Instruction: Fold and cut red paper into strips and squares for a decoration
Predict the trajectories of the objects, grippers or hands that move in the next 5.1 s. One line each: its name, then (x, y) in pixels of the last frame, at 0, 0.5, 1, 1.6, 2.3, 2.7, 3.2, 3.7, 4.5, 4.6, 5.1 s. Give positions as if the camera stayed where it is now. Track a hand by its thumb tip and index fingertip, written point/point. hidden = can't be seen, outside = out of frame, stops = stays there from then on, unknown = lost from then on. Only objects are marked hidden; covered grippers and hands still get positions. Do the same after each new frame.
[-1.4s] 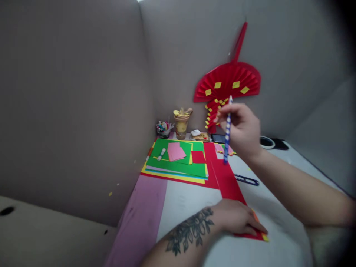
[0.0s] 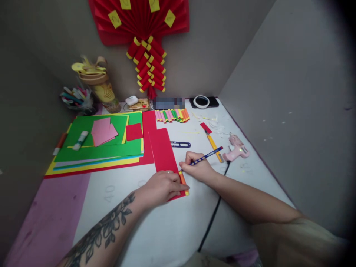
stack of long red paper strips: (166, 159) (165, 158) (165, 158) (166, 159) (166, 157) (164, 157) (158, 185) stops
blue pencil with white dots: (202, 158) (203, 158) (203, 160) (204, 163) (204, 154) (205, 151) (137, 150) (76, 144) (64, 146) stops
small orange paper roll with yellow ends: (183, 182) (183, 182) (184, 182) (183, 182) (185, 181) (192, 186) (189, 188) stops
left hand: (181, 191)/(189, 190) (182, 191)/(190, 190) (181, 191)/(189, 187) (181, 190)/(189, 187) (182, 193)/(193, 188) (186, 194)/(193, 188) (126, 156)/(128, 166) (64, 156)/(67, 146) (65, 156)/(73, 148) (68, 156)/(75, 148) (78, 154)/(89, 149)
right hand: (181, 163)/(190, 166) (181, 163)/(189, 166) (181, 162)/(190, 165) (181, 164)/(190, 166) (182, 160)/(190, 162) (182, 158)/(189, 162) (131, 145)/(114, 135) (69, 141)/(59, 137) (73, 107)/(76, 108) (79, 108)/(83, 110) (86, 116)/(85, 115)

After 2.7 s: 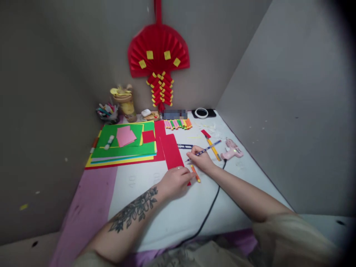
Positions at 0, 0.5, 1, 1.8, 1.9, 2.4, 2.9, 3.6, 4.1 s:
stack of long red paper strips: (173, 155) (169, 175) (169, 175) (169, 175) (169, 175) (169, 175) (169, 175) (169, 175) (175, 162)
blue pencil with white dots: (205, 150) (153, 148) (106, 145) (97, 146) stops
left hand: (191, 179)/(196, 176) (149, 150)/(149, 158) (112, 147)/(112, 142) (109, 149)/(113, 145) (110, 149)/(114, 145) (116, 149)/(122, 146) (118, 148)/(123, 146) (126, 149)/(130, 150) (166, 171)/(170, 170)
right hand: (188, 154)/(193, 158) (151, 143)/(139, 136) (105, 141)/(98, 138) (107, 118)/(108, 119) (111, 118)/(113, 120) (115, 124)/(112, 124) (108, 138)/(100, 131) (145, 140)/(139, 141) (201, 183)/(197, 167)

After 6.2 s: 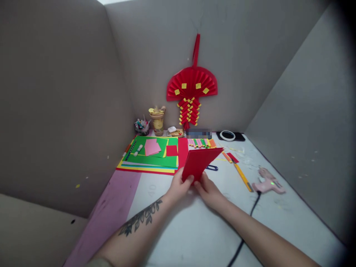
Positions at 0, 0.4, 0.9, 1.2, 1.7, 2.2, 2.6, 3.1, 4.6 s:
left hand: (194, 175)/(194, 168) (194, 175)/(194, 170) (193, 175)/(193, 170) (194, 176)/(194, 171) (196, 177)/(193, 171) (195, 177)/(192, 168) (195, 177)/(191, 167) (195, 176)/(192, 167) (190, 151)/(189, 147)
right hand: (195, 181)/(193, 172) (193, 181)/(194, 167) (213, 148)/(214, 133) (216, 142)/(208, 136) (216, 145)/(207, 139) (220, 147)/(210, 132) (219, 148)/(209, 138) (224, 150)/(210, 141) (195, 149)/(193, 144)

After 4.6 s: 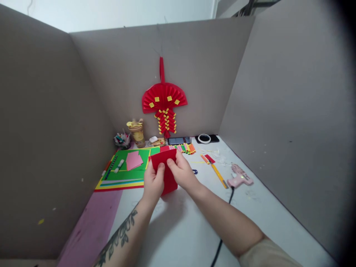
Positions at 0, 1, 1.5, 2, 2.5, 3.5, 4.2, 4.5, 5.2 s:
stack of long red paper strips: (166, 169) (134, 153) (161, 173) (167, 175) (150, 166) (156, 167) (181, 164) (172, 158) (160, 164)
dark blue thread snips: (195, 171) (195, 171) (195, 171) (195, 171) (195, 171) (195, 171) (183, 169) (179, 169) (175, 174)
left hand: (162, 161)/(162, 157) (130, 149)/(130, 144) (160, 171)/(163, 167) (168, 182)/(169, 181) (155, 172)/(155, 170) (163, 174)/(165, 172) (172, 179)/(171, 172) (163, 173)/(161, 169) (152, 174)/(150, 172)
right hand: (167, 159)/(165, 154) (162, 174)/(160, 170) (165, 188)/(162, 184) (167, 194)/(162, 189) (167, 192)/(164, 189) (173, 176)/(172, 173) (183, 163)/(187, 167) (180, 166)/(180, 164) (181, 178)/(181, 178)

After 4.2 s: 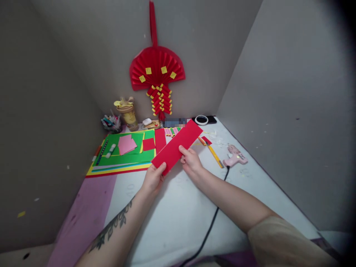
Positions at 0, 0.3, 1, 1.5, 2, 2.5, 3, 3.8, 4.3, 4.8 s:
stack of long red paper strips: (177, 147) (167, 142) (155, 148) (166, 141) (164, 146) stops
dark blue thread snips: (178, 154) (176, 153) (175, 158) (169, 170) (169, 167) (167, 166) stops
left hand: (168, 163)/(166, 156) (158, 158)/(156, 153) (146, 158)/(144, 156) (150, 157)/(152, 154) (154, 159)/(156, 156) stops
right hand: (179, 146)/(183, 150) (175, 149)/(176, 147) (177, 161)/(177, 161) (170, 163)/(166, 171) (170, 160)/(166, 168) stops

